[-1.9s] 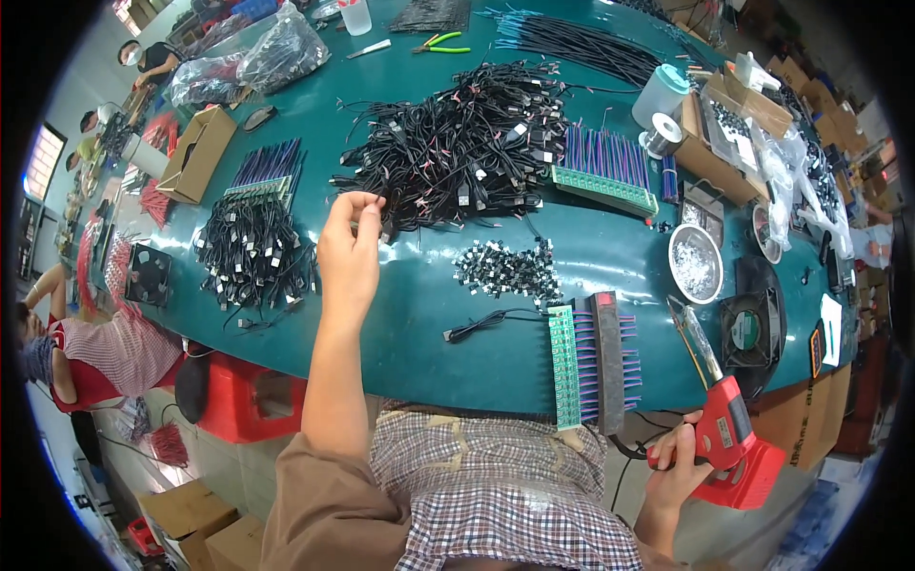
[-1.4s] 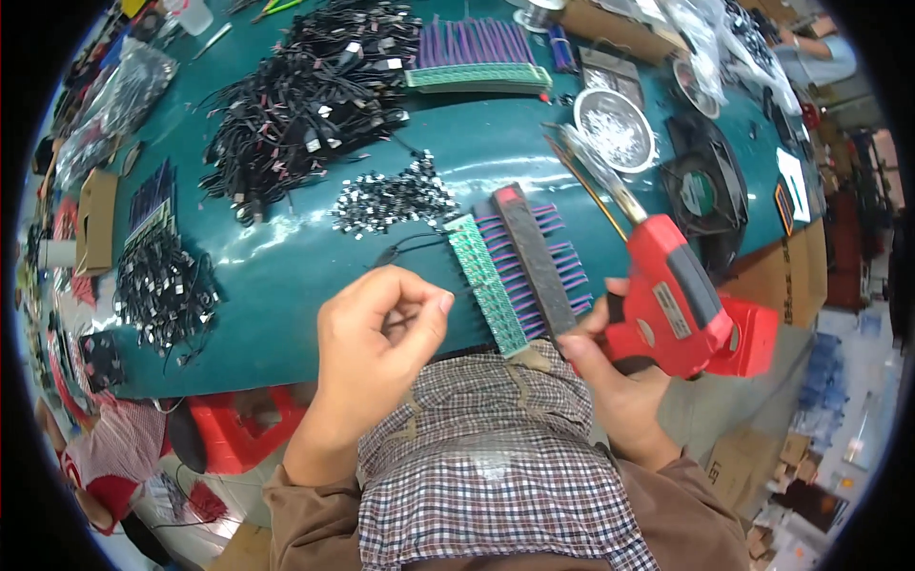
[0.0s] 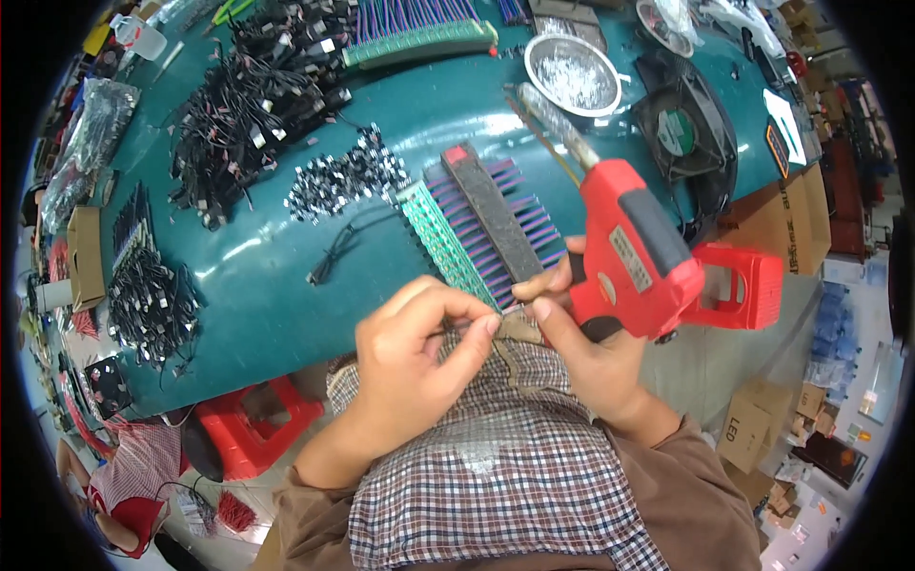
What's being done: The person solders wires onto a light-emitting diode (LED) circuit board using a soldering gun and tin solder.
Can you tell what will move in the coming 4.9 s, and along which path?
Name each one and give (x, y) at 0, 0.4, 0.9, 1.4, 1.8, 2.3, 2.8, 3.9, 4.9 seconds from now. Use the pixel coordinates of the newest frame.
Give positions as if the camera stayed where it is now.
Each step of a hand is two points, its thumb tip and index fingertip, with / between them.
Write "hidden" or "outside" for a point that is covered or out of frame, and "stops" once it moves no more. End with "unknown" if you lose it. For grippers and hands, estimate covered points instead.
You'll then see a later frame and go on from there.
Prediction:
red soldering gun: (623, 228) (599, 261) (599, 243) (597, 273) (802, 248) (645, 297) (606, 312) (607, 304) (615, 307)
black USB cable: (455, 328) (471, 335) (475, 324) (425, 283) (383, 248) (389, 226) stops
left hand: (484, 322)/(479, 316) (501, 332)/(499, 332) (508, 329)/(502, 314) (502, 344)/(495, 343) (387, 250)/(380, 248) (402, 224)/(399, 224) stops
right hand: (536, 306)/(562, 239) (514, 344)/(548, 270) (518, 323)/(556, 257) (536, 330)/(569, 296) (730, 288)/(759, 256) (599, 367)/(599, 305) (555, 358)/(559, 340) (552, 350)/(558, 329) (556, 352)/(561, 330)

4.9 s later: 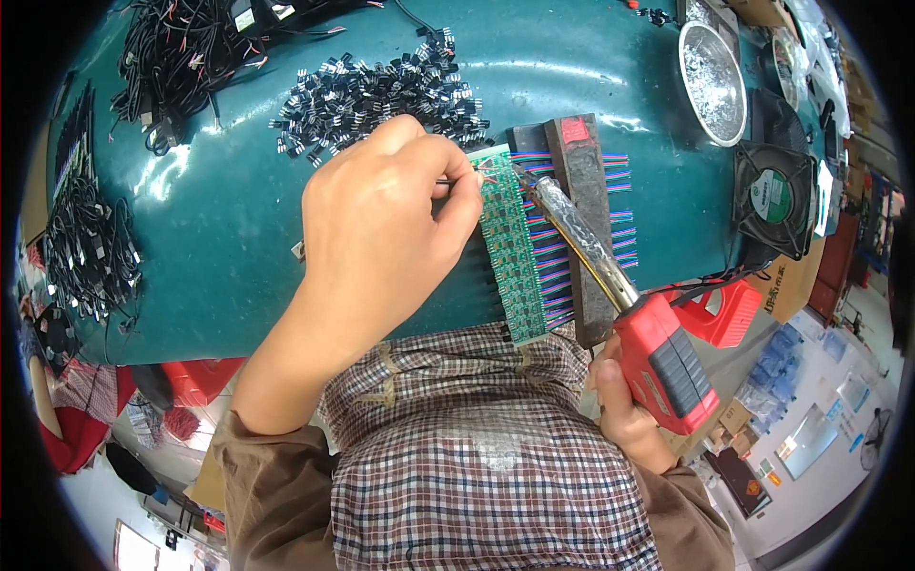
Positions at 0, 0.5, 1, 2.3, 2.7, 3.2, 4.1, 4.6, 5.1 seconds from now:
red soldering gun: (658, 345) (659, 350) (660, 352) (657, 354) (643, 350) (637, 347) (651, 347) (761, 330) (782, 266)
black USB cable: (445, 181) (444, 182) (448, 192) (448, 194) (448, 188) (452, 189) (455, 193) (312, 251) (353, 235)
left hand: (466, 178)/(451, 184) (467, 178)/(451, 187) (464, 188)/(457, 188) (477, 185)/(468, 172) (473, 186)/(463, 186) (468, 185)/(461, 183) (472, 185)/(464, 186) (473, 185)/(464, 183) (186, 115)/(167, 110)
right hand: (584, 369)/(595, 346) (588, 371)/(599, 347) (588, 376)/(597, 349) (592, 376)/(600, 354) (579, 377)/(592, 353) (575, 373)/(587, 353) (583, 371)/(592, 352) (709, 326)/(719, 295) (743, 271)/(753, 248)

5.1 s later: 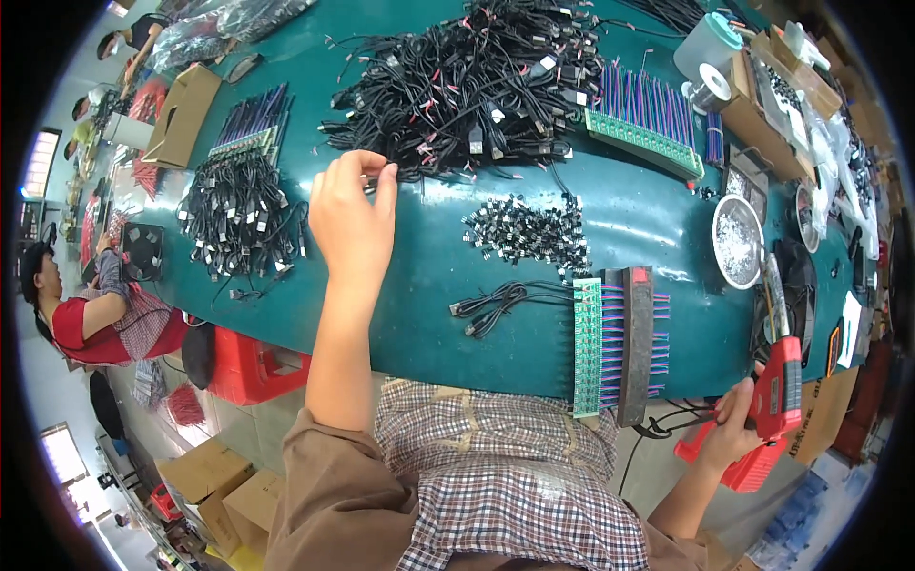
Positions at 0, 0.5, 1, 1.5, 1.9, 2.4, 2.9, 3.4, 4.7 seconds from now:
red soldering gun: (779, 374) (773, 404) (759, 434) (701, 407) (701, 378) (700, 385) (696, 377) (710, 382) (700, 436)
black USB cable: (372, 180) (369, 278) (416, 274) (529, 368) (594, 395) (558, 405) (562, 401) (577, 398) (556, 310)
left hand: (397, 178)/(385, 166) (363, 289)/(351, 266) (431, 278)/(424, 271) (559, 364)/(559, 360) (588, 387)/(582, 390) (586, 406)/(583, 399) (587, 405)/(585, 399) (564, 398)/(565, 393) (569, 311)/(564, 310)
right hand: (747, 381)/(758, 364) (737, 407)/(749, 389) (718, 440)/(731, 417) (629, 439)/(656, 396) (603, 420)/(652, 368) (596, 422)/(646, 373) (597, 418)/(653, 366) (601, 424)/(647, 371) (629, 463)/(654, 427)

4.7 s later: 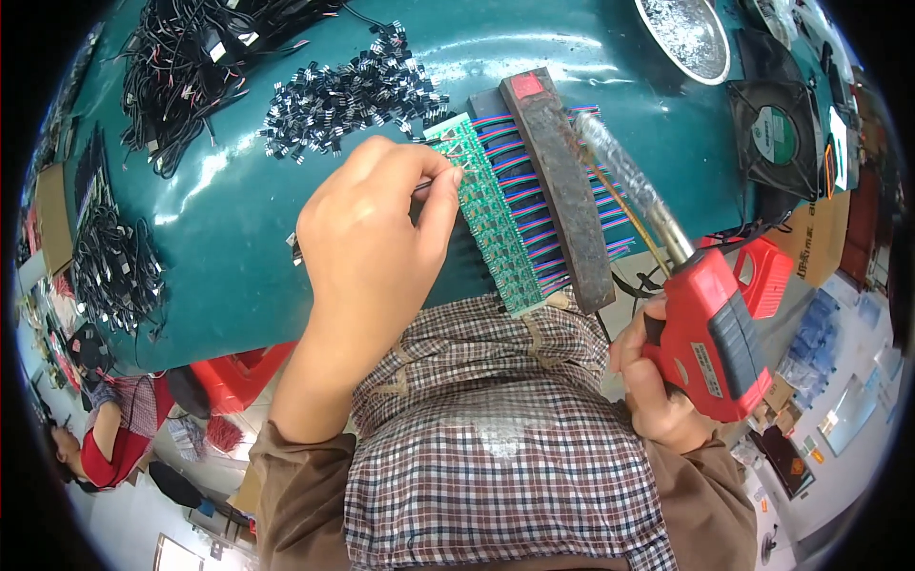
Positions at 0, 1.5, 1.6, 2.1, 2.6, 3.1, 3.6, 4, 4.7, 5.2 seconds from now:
red soldering gun: (706, 314) (653, 316) (650, 313) (664, 316) (669, 320) (659, 320) (668, 319) (676, 311) (679, 302) (680, 303)
black USB cable: (425, 184) hidden (434, 184) (437, 184) (436, 185) (440, 186) (443, 185) (308, 247) (370, 223) (370, 223)
black USB cable: hidden hidden hidden hidden hidden hidden hidden hidden (205, 121) (106, 218)
right hand: (612, 365)/(636, 308) (588, 340)/(594, 325) (587, 339)/(593, 324) (592, 344)/(603, 326) (595, 351)/(606, 323) (591, 354)/(599, 326) (594, 353)/(603, 323) (609, 340)/(618, 338) (620, 332)/(628, 321) (621, 333)/(628, 318)

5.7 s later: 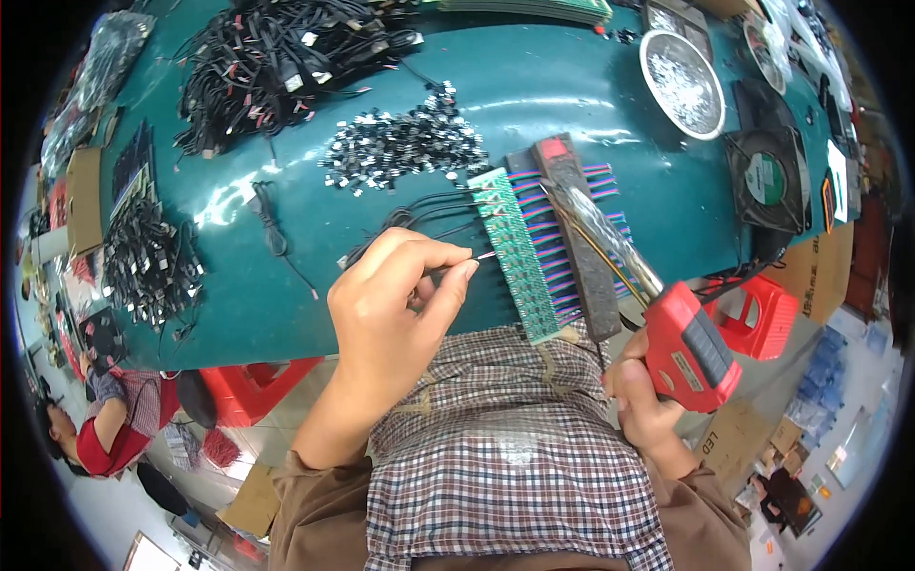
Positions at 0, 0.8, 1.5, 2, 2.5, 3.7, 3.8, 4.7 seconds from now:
red soldering gun: (682, 331) (650, 286) (651, 293) (657, 357) (646, 354) (661, 359) (661, 359) (675, 350)
black USB cable: (443, 268) (484, 280) (482, 261) (475, 242) hidden (477, 238) (477, 238) (493, 238)
left hand: (458, 266)/(456, 258) (509, 276)/(505, 269) (499, 261)/(494, 256) (485, 232)/(483, 231) unknown
right hand: (620, 363)/(624, 349) (559, 371)/(590, 275) (567, 372)/(584, 286) (601, 388)/(610, 360) (594, 382)/(602, 362) (601, 391)/(606, 369) (600, 390)/(604, 370) (617, 380)/(625, 362)

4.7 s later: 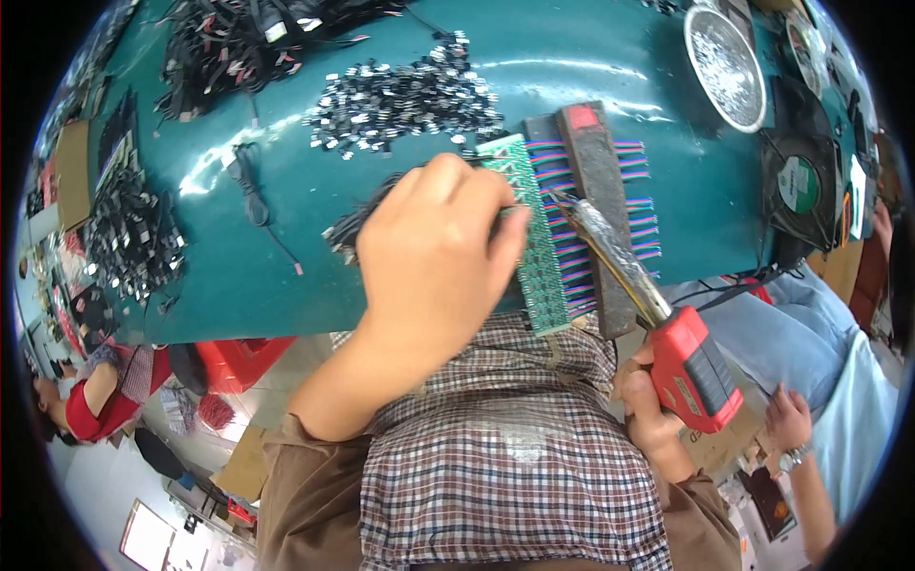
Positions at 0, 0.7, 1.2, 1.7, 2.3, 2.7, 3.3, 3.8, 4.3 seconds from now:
red soldering gun: (688, 354) (694, 361) (716, 332) (694, 319) (691, 319) (681, 312) (695, 331) (664, 364) (655, 360)
black USB cable: (506, 211) (433, 225) (433, 225) (433, 225) (433, 225) (433, 225) hidden hidden hidden
black USB cable: (254, 204) (250, 171) (514, 297) (561, 294) (523, 312) (566, 286) (528, 238) (513, 215) (513, 216)
left hand: (503, 212)/(501, 203) (285, 237)/(275, 230) (530, 299)/(526, 290) (544, 291)/(537, 294) (548, 306)/(543, 296) (544, 292)/(545, 281) (523, 246)/(517, 245) (512, 221)/(503, 224) (510, 221)/(499, 225)
right hand: (625, 378)/(634, 359) (631, 377)/(640, 355) (615, 376)/(651, 315) (593, 373)/(633, 295) (597, 364)/(618, 307) (588, 368)/(619, 281) (593, 380)/(615, 321) (601, 386)/(614, 362) (597, 382)/(609, 361)

